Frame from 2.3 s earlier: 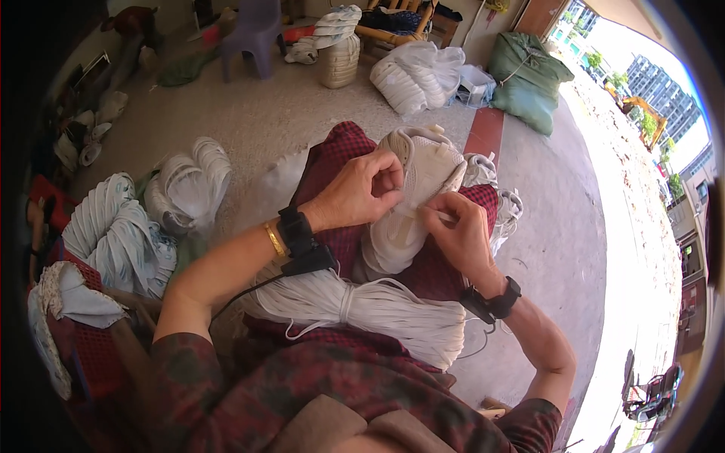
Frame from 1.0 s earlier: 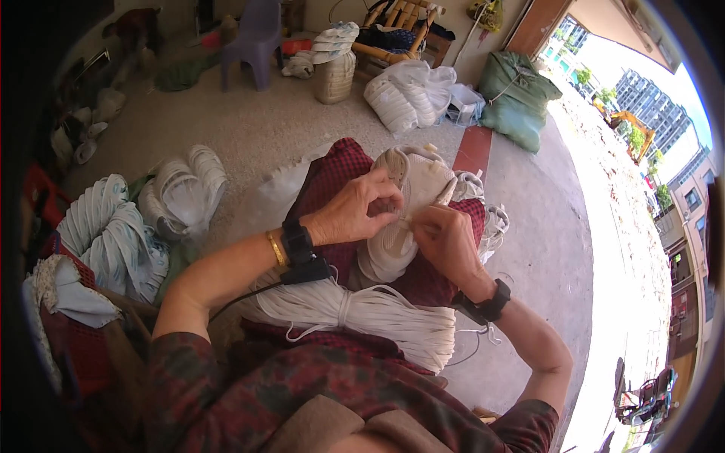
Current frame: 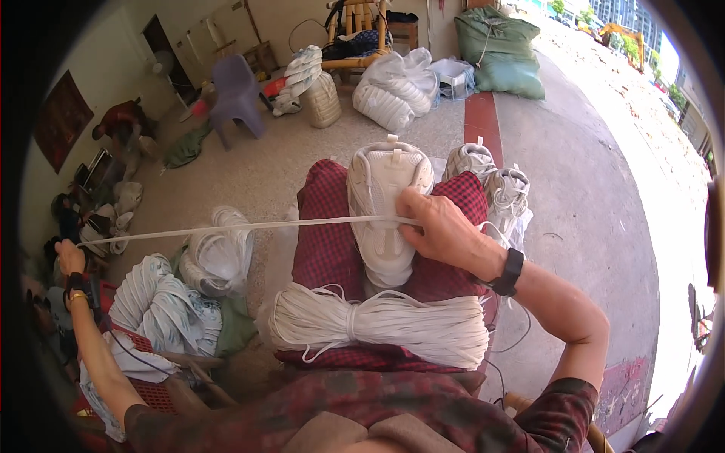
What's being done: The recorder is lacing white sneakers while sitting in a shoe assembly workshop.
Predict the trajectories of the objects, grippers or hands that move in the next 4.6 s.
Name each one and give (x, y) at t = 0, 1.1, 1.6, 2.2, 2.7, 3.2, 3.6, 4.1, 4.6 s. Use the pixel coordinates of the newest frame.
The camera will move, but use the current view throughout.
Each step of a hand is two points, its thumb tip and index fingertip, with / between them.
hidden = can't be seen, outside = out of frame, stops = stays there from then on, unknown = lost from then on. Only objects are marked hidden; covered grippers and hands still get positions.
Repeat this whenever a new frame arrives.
white flat shoelace: (244, 226) (372, 218) (337, 227) (353, 223) (379, 218) stops
left hand: (73, 249)/(74, 243) (173, 236)/(174, 227) (96, 267)/(91, 256) (109, 219)/(110, 211) (353, 212)/(357, 207) (355, 220)/(356, 215) (359, 226)/(357, 223) (362, 220)/(363, 208) (354, 225)/(362, 211)
right hand: (406, 226)/(409, 209) (608, 267)/(608, 269) (683, 329)/(687, 320) (626, 226)/(627, 213) (414, 223)/(411, 217) (407, 219)/(411, 212) (409, 223)/(415, 216) (413, 219)/(412, 206) (411, 223)/(391, 207)

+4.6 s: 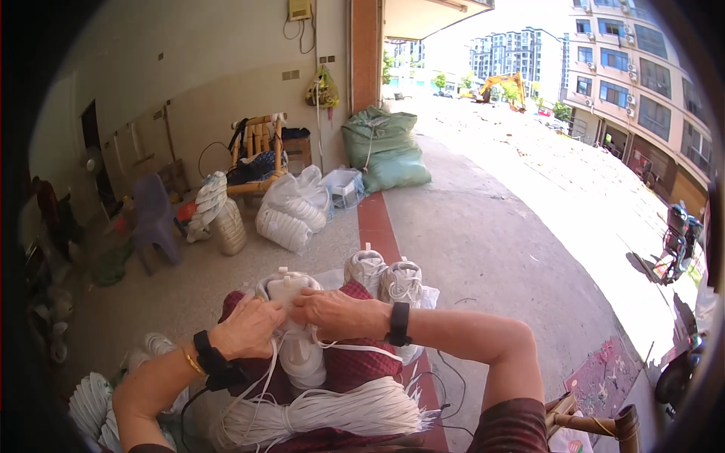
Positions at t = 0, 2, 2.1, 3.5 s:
white flat shoelace: (297, 332) (296, 329) (294, 334) (284, 323)
left hand: (275, 339)/(279, 326) (276, 300)/(279, 308) (275, 302)/(278, 307) (243, 245)/(256, 270)
right hand: (323, 328)/(303, 318) (297, 314)/(303, 308) (297, 315)/(303, 309) (316, 300)/(299, 287)

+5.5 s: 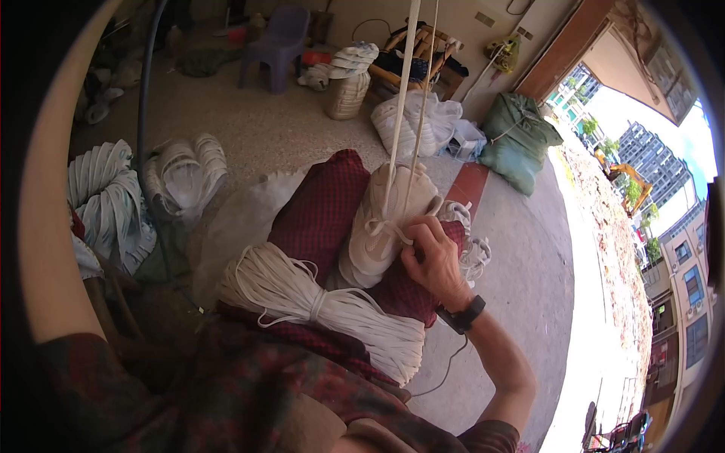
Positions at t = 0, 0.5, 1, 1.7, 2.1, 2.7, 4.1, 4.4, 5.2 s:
white flat shoelace: (391, 221) (399, 203) (409, 182) (383, 220) (384, 220) (406, 197) (402, 222) (394, 219) (389, 218)
right hand: (407, 247)/(408, 236) (421, 228)/(425, 203) (421, 155)/(412, 171) (404, 170)/(402, 179) (400, 173)/(395, 177) (422, 97)/(420, 108) (582, 172)/(575, 178) (509, 234)/(504, 237) (403, 241)/(401, 233)

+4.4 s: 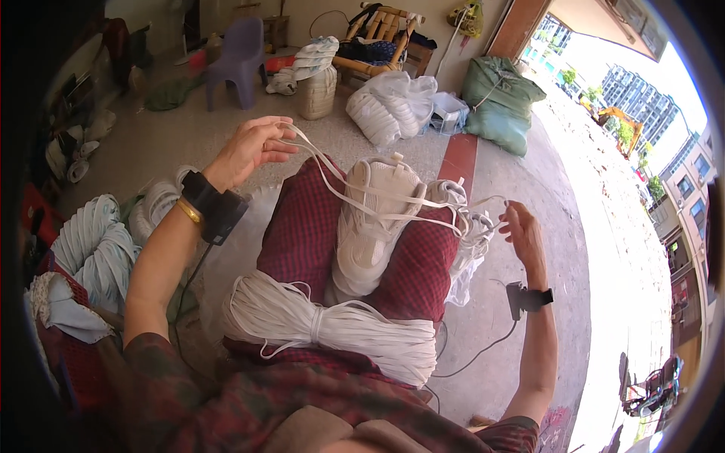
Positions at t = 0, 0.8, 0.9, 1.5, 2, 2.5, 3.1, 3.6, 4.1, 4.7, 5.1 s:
white flat shoelace: (383, 215) (377, 216) (380, 221) (387, 217) (388, 216) (377, 216) (374, 214) (382, 222) (378, 221) (381, 223) (405, 258)
left hand: (278, 128)/(291, 127) (368, 229)/(357, 223) (369, 230)/(358, 225) (375, 231)/(363, 227) (369, 224)/(358, 218) (343, 210)/(345, 197) (326, 192)/(333, 184) (355, 201)/(359, 193) (310, 194)/(311, 187) (65, 131)/(72, 114) unknown
right hand: (509, 206)/(505, 209) (396, 237)/(393, 230) (397, 239)/(395, 231) (407, 243)/(405, 237) (418, 230)/(409, 210) (413, 231)/(403, 211) (411, 235)/(402, 214) (420, 238)/(417, 228) (455, 238)/(453, 231) (575, 246)/(575, 246) (653, 282)/(655, 274)

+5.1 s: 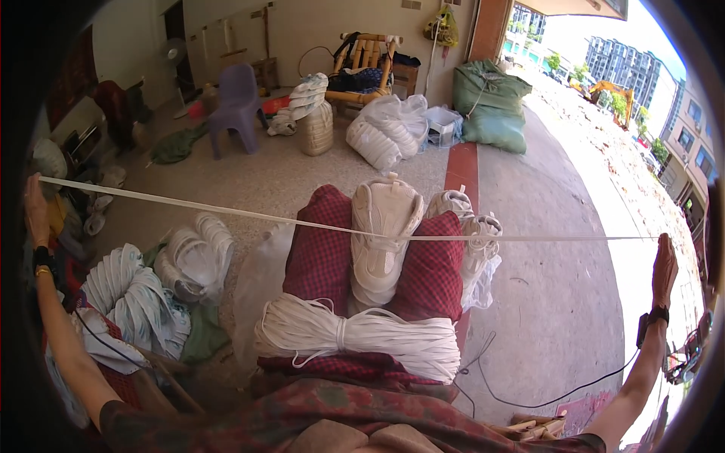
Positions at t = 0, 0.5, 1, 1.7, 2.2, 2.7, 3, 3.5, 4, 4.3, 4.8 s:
white flat shoelace: (383, 237) (424, 243) (379, 236) (382, 238) (381, 240) (381, 238) (387, 239) (383, 244) (378, 248) (373, 244) (381, 249)
right hand: (664, 240)/(664, 232) (657, 248)/(660, 240) (413, 239)/(420, 238) (415, 246)/(420, 242) (408, 239)/(411, 230) (418, 243)/(408, 227) (418, 242)/(408, 230) (402, 241)/(404, 235) (388, 239)/(386, 224) (374, 228)/(385, 215) (378, 212)/(382, 213)

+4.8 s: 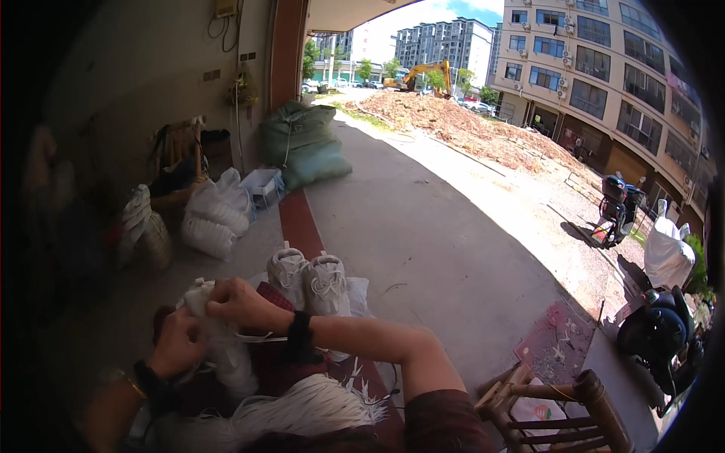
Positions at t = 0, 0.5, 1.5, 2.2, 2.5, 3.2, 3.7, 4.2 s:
white flat shoelace: (232, 337) (208, 336) (224, 309) (229, 322) (228, 328) (228, 323) (234, 312) (236, 324)
left hand: (205, 336)/(203, 329) (286, 393)/(289, 389) (187, 234)/(203, 240) (168, 330)/(164, 321) (226, 356)/(215, 349) (228, 343)/(207, 343) (240, 341)/(217, 329) (237, 341)/(217, 327)
right hand: (211, 308)/(218, 306) (227, 277)/(225, 291) (226, 314)/(227, 321) (304, 269)/(304, 267) (249, 318)/(252, 312) (243, 303)/(265, 308) (260, 259)/(269, 261) (254, 354)/(259, 349)

